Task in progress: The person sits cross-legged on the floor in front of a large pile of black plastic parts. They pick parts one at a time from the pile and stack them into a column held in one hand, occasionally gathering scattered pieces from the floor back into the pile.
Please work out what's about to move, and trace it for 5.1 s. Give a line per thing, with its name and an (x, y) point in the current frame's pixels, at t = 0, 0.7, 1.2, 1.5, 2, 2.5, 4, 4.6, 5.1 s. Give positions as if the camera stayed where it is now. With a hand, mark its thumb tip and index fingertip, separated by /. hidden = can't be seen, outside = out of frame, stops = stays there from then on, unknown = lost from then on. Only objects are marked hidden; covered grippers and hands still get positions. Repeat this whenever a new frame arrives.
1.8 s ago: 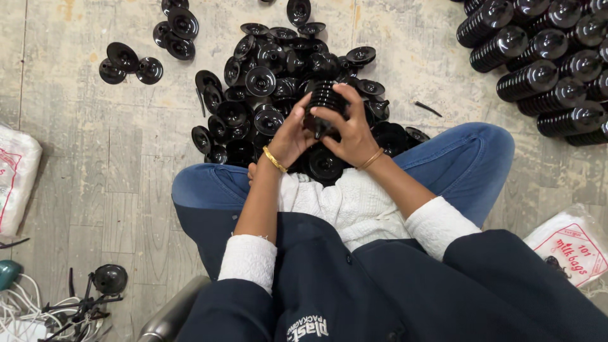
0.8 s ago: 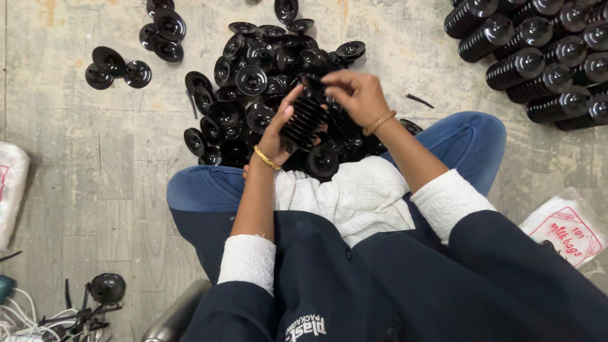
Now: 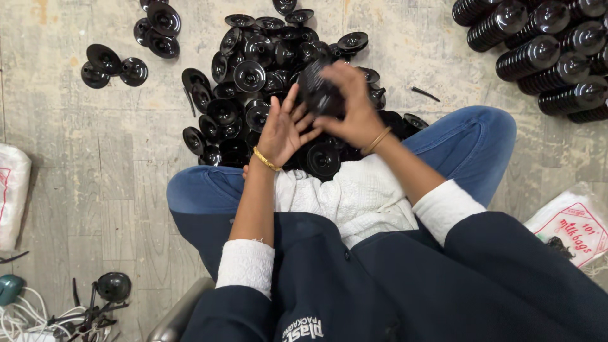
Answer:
stack of black plastic discs: (321, 90) outside stops
stack of black plastic discs: hidden hidden hidden hidden (357, 96) (357, 85) (278, 101) (285, 108) (278, 115)
left hand: (271, 98)/(295, 85) (255, 100)/(274, 88) (253, 93)/(263, 89) (257, 93)/(254, 87) (296, 105)/(281, 90) (271, 82)/(244, 69) (271, 97)/(265, 87) (277, 101)/(280, 90) (278, 104)/(274, 93)
right hand: (317, 122)/(328, 73) (405, 79)/(436, 52) (362, 106)/(366, 85) (353, 130)/(361, 99) (357, 104)/(360, 95) (362, 93)/(362, 81) (294, 103)/(284, 92) (300, 114)/(291, 98) (317, 74)/(325, 71)

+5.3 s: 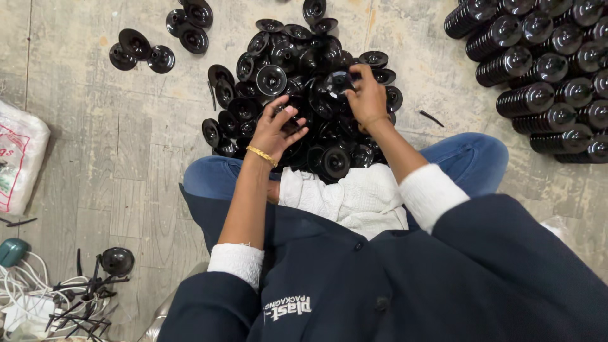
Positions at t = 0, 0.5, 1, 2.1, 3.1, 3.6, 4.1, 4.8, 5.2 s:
stack of black plastic discs: (290, 116) (307, 116) (309, 115) (303, 125) (299, 118) (340, 109) (426, 69) (425, 83) (418, 77)
black plastic disc: (339, 86) (314, 112) hidden hidden hidden hidden hidden hidden hidden
black plastic disc: (123, 57) (123, 57) (123, 57) (123, 57) (123, 57) (123, 57) (135, 58) hidden hidden
black plastic disc: (135, 44) (135, 44) (135, 44) (135, 44) (135, 44) (135, 44) (151, 56) hidden hidden
black plastic disc: (161, 59) (161, 59) (161, 59) (161, 59) (161, 59) (161, 59) (170, 77) hidden hidden
cluster of black plastic discs: (191, 22) (191, 22) (191, 22) (191, 22) (191, 22) (191, 22) (191, 22) (233, 13) hidden
left hand: (290, 109)/(287, 97) (297, 104)/(302, 91) (308, 105)/(305, 91) (312, 116)/(304, 103) (297, 102)/(294, 94) (217, 50)/(198, 38) (173, 57)/(155, 43) (236, 10)/outside (289, 11)/(289, 17)
right hand: (348, 92)/(351, 74) (323, 115)/(313, 102) (324, 112)/(320, 100) (322, 134)/(318, 123) (312, 119)/(309, 104) (340, 127)/(352, 95) (434, 65)/(442, 60) (435, 80)/(439, 76) (427, 74)/(432, 71)

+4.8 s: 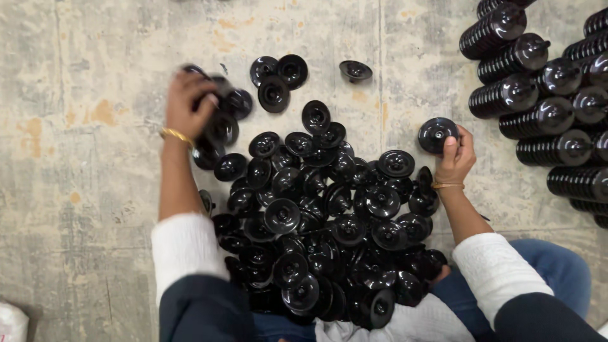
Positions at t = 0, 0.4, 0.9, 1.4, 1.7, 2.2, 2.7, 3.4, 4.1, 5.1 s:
stack of black plastic discs: (439, 137) (430, 132) (423, 129) (404, 96) (354, 111) (353, 190) (377, 164) (297, 228) (312, 215) (332, 229)
cluster of black plastic discs: (277, 80) (277, 80) (254, 86) hidden hidden hidden hidden hidden hidden hidden
black plastic disc: (355, 71) (355, 71) (288, 60) hidden hidden hidden hidden hidden hidden hidden
black plastic disc: hidden hidden hidden hidden hidden (287, 246) (282, 177) hidden hidden hidden
left hand: (216, 100)/(214, 85) (278, 105)/(278, 103) (282, 72)/(283, 60) (341, 223)/(342, 209) (240, 181)/(227, 164) (282, 248)/(293, 229) (268, 188)/(263, 175) (312, 234)/(285, 201) (321, 221)/(302, 194) (298, 223)/(324, 195)
right hand: (452, 136)/(453, 126) (441, 131)/(444, 122) (433, 128)/(437, 121) (412, 88)/(418, 83) (355, 112)/(359, 94) (377, 200)/(374, 175) (374, 167)/(380, 152) (361, 167)/(346, 152) (340, 214)/(341, 190) (359, 240)/(353, 207)

